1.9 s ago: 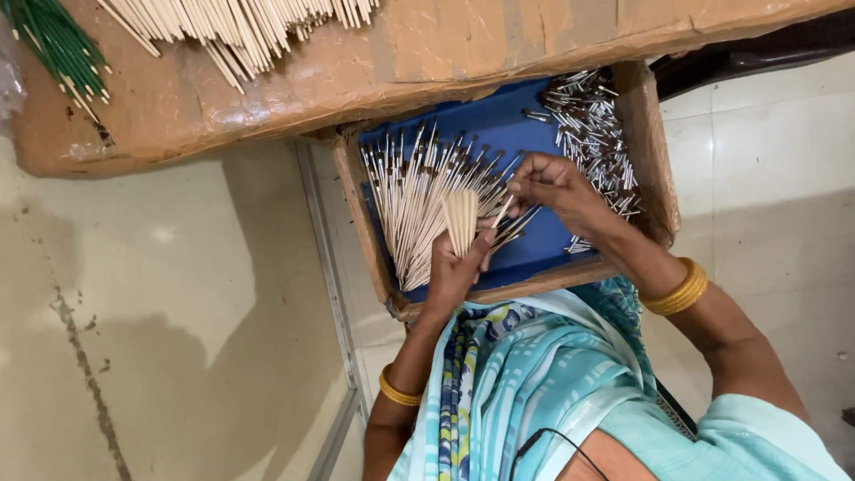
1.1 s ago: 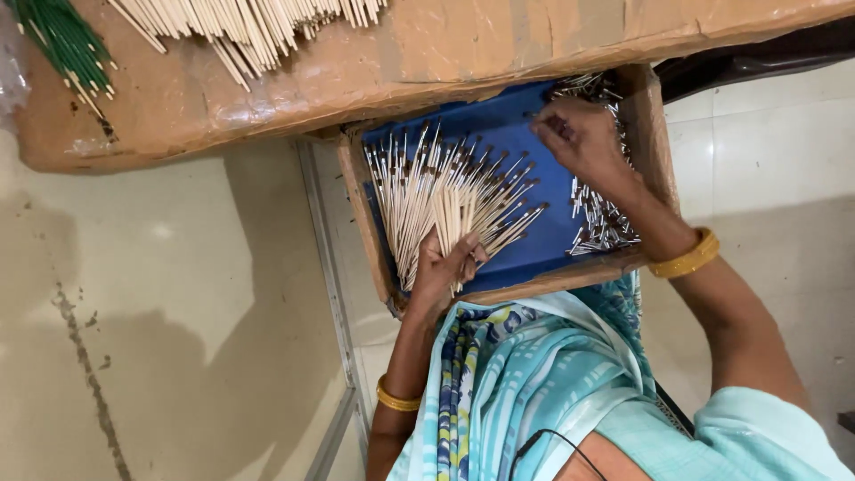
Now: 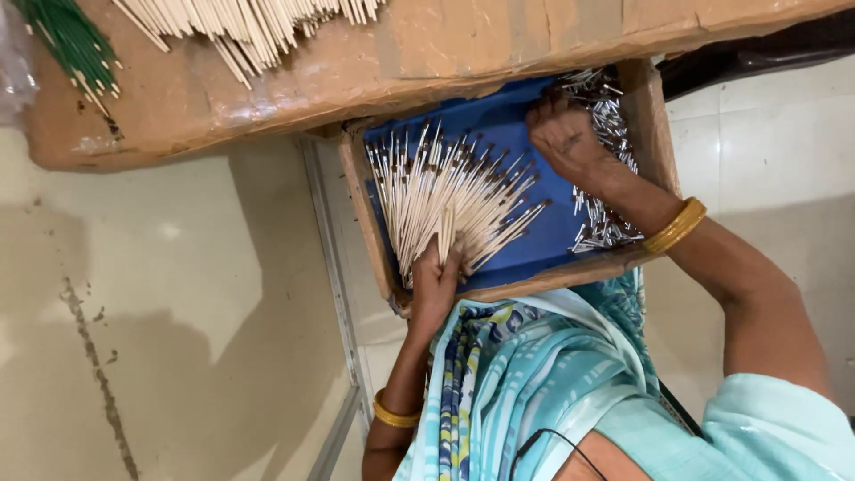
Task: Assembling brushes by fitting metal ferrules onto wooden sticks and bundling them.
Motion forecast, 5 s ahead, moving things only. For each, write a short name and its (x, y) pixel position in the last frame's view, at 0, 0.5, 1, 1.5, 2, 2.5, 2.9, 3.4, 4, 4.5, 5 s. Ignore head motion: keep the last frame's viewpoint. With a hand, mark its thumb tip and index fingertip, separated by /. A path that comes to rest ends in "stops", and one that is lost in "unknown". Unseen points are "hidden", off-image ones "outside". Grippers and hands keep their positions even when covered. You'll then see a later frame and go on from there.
small bundle of wooden sticks: (446, 235) (462, 233) (469, 239) (441, 236) (458, 223) (469, 228) (473, 233) (492, 241) (451, 225) (461, 223) (470, 225)
metal ferrule with bristles: (526, 152) (516, 187) (510, 194) hidden hidden hidden hidden hidden hidden hidden hidden
metal ferrule with bristles: hidden hidden hidden hidden (535, 128) (527, 183) (532, 195) (511, 207) hidden hidden hidden
metal ferrule with bristles: hidden hidden hidden hidden hidden hidden hidden hidden hidden (533, 158) (524, 192)
left hand: (460, 242)/(460, 239) (481, 235)/(491, 222) (485, 246)/(488, 225) (450, 244)/(457, 238) (478, 225)/(486, 208) (489, 228)/(500, 217) (491, 236)/(503, 228) (479, 256)/(485, 225) (463, 231)/(469, 220) (482, 227)/(491, 211) (495, 229)/(504, 218)
right hand: (545, 133)/(545, 121) (524, 172)/(523, 176) (513, 192)/(517, 195) (545, 128)/(548, 127) (537, 127)/(540, 122) (534, 169)/(534, 174) (538, 182)/(541, 185) (516, 195)/(515, 198) (546, 124)/(542, 117) (545, 148)/(539, 143) (530, 180)/(535, 182)

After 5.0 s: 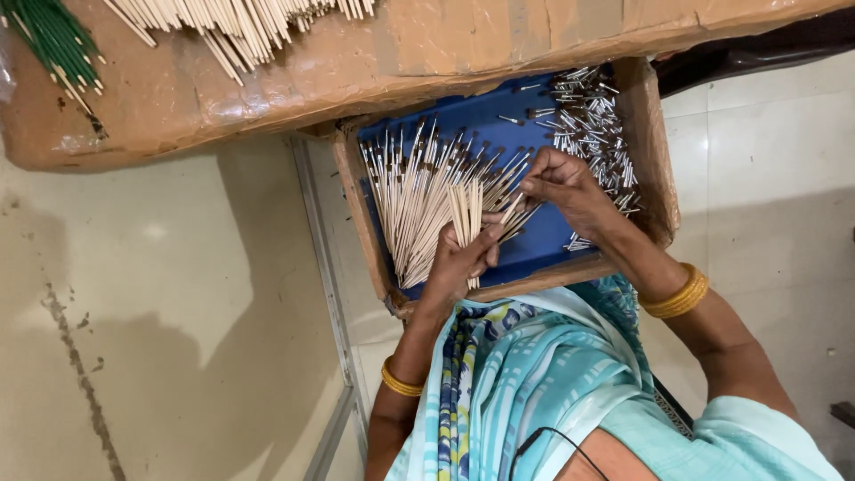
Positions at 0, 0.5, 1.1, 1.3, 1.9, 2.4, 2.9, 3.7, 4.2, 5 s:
small bundle of wooden sticks: (468, 227) (440, 235) (458, 230) (460, 232) (439, 236) (461, 231) (474, 230) (453, 230) (483, 233) (447, 230)
metal ferrule with bristles: (510, 120) (511, 149) (511, 184) (511, 195) hidden hidden hidden hidden hidden hidden
left hand: (493, 231)/(502, 219) (453, 242)/(455, 235) (475, 236)/(487, 220) (482, 236)/(493, 225) (451, 241)/(458, 235) (479, 229)/(493, 215) (479, 236)/(480, 216) (475, 233)/(489, 216) (484, 236)/(490, 215) (467, 234)/(474, 215)
right hand: (528, 182)/(533, 183) (507, 131)/(510, 126) (517, 173)/(518, 175) (517, 182)/(521, 185) (544, 130)/(540, 121) (521, 167)/(520, 170) (511, 180)/(511, 183) (511, 171)/(512, 173) (508, 184)/(515, 187) (507, 159)/(506, 160)

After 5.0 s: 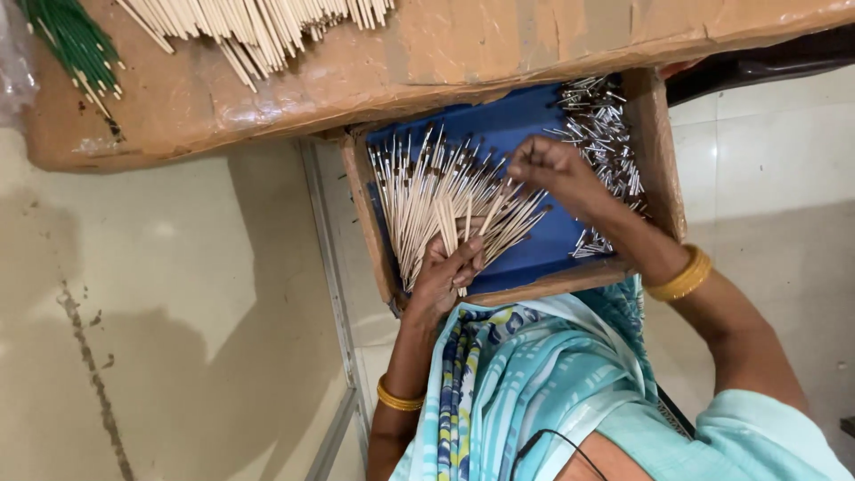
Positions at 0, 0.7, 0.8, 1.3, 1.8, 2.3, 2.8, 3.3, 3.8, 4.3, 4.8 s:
small bundle of wooden sticks: (454, 235) (465, 246) (456, 240) (447, 240) (465, 239) (469, 241) (448, 239) (473, 236) (475, 232) (458, 234) (482, 230)
metal ferrule with bristles: (510, 179) (525, 211) (516, 209) hidden hidden hidden hidden hidden hidden hidden hidden
metal ferrule with bristles: hidden hidden hidden hidden hidden hidden hidden hidden hidden (544, 143) (532, 200)
left hand: (475, 240)/(482, 221) (492, 245)/(504, 233) (492, 244)/(500, 229) (460, 248)/(468, 239) (482, 243)/(494, 226) (487, 245)/(491, 229) (459, 247)/(468, 237) (493, 237)/(504, 221) (480, 242)/(483, 225) (472, 239)/(476, 221) (496, 237)/(507, 227)
right hand: (515, 166)/(515, 167) (530, 199)/(537, 198) (523, 199)/(529, 201) (557, 146)/(557, 144) (526, 181)/(524, 184) (513, 197)/(515, 203) (553, 136)/(552, 129) (537, 174)/(538, 177) (536, 190)/(533, 190) (551, 150)/(552, 145) (536, 186)/(540, 188)

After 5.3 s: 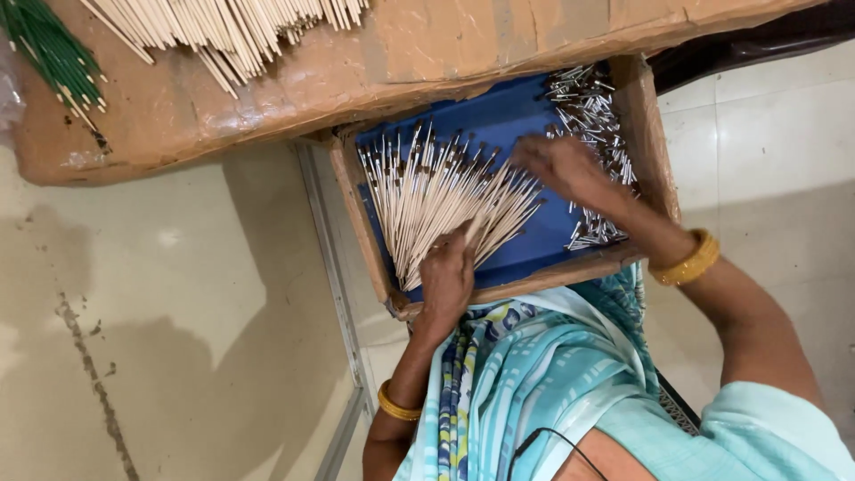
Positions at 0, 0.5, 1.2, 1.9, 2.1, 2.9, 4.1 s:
small bundle of wooden sticks: (474, 234) (452, 224) (463, 231) (474, 231) (473, 232) (445, 236) (460, 227)
left hand: (468, 242)/(470, 223) (458, 236)/(471, 228) (474, 237)/(477, 222) (487, 234)/(501, 229) (488, 233)/(499, 224) (455, 244)/(461, 231) (481, 234)/(490, 220)
right hand: (527, 158)/(521, 155) (543, 120)/(558, 125) (551, 102)/(550, 94) (525, 178)/(528, 184) (533, 168)/(532, 174) (546, 131)/(548, 118) (512, 182)/(511, 184)

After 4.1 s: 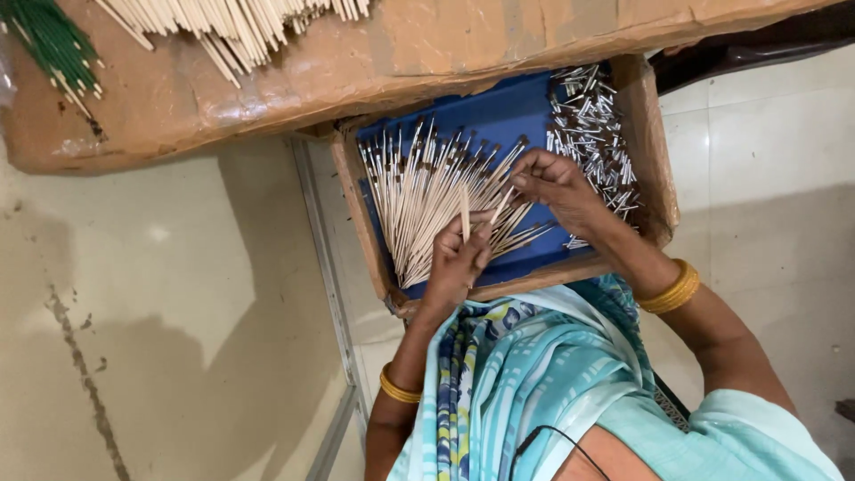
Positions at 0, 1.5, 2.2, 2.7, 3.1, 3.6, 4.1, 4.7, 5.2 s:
small bundle of wooden sticks: (466, 223) (489, 216) (492, 218) (453, 232) (477, 234) (497, 230) hidden hidden hidden
metal ferrule with bristles: hidden (550, 122) (531, 193) hidden hidden hidden hidden hidden hidden
metal ferrule with bristles: hidden hidden hidden hidden (506, 176) (518, 201) hidden hidden hidden
left hand: (488, 231)/(497, 217) (490, 224)/(504, 208) (501, 231)/(510, 223) (458, 239)/(462, 227) (469, 235)/(494, 233) (487, 240)/(505, 235) (468, 227)/(467, 209) (424, 199)/(422, 186) (371, 197)/(328, 179)
right hand: (520, 180)/(518, 182) (549, 126)/(551, 116) (535, 182)/(541, 185) (527, 141)/(532, 142) (510, 172)/(512, 172) (522, 188)/(524, 189) (513, 175)/(508, 180) (502, 147)/(499, 142) outside

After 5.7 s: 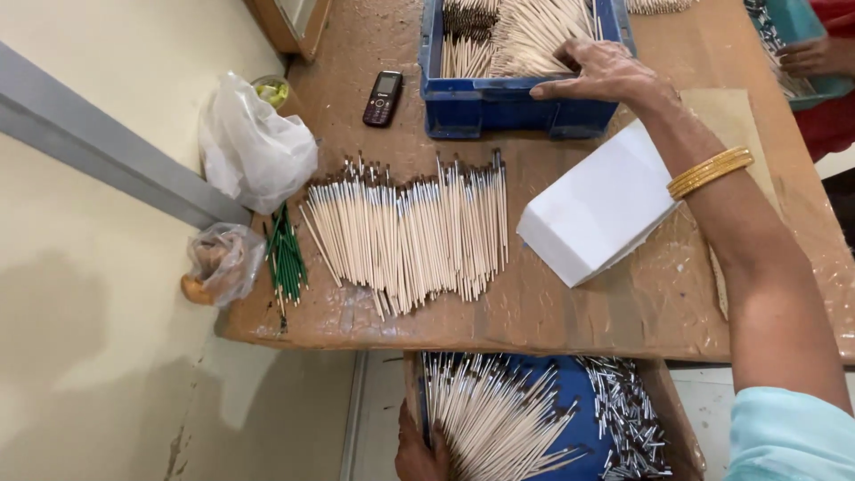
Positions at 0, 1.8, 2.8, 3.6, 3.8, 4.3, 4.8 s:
thick bundle of wooden sticks: hidden hidden (696, 246) (681, 287) (683, 291) (648, 271) (717, 418)
left hand: (435, 423)/(400, 400) (425, 426)/(410, 395) (462, 417)/(441, 386) (736, 329)/(730, 266) (740, 332)/(732, 275) (690, 300)/(665, 258) (713, 392)/(734, 391)

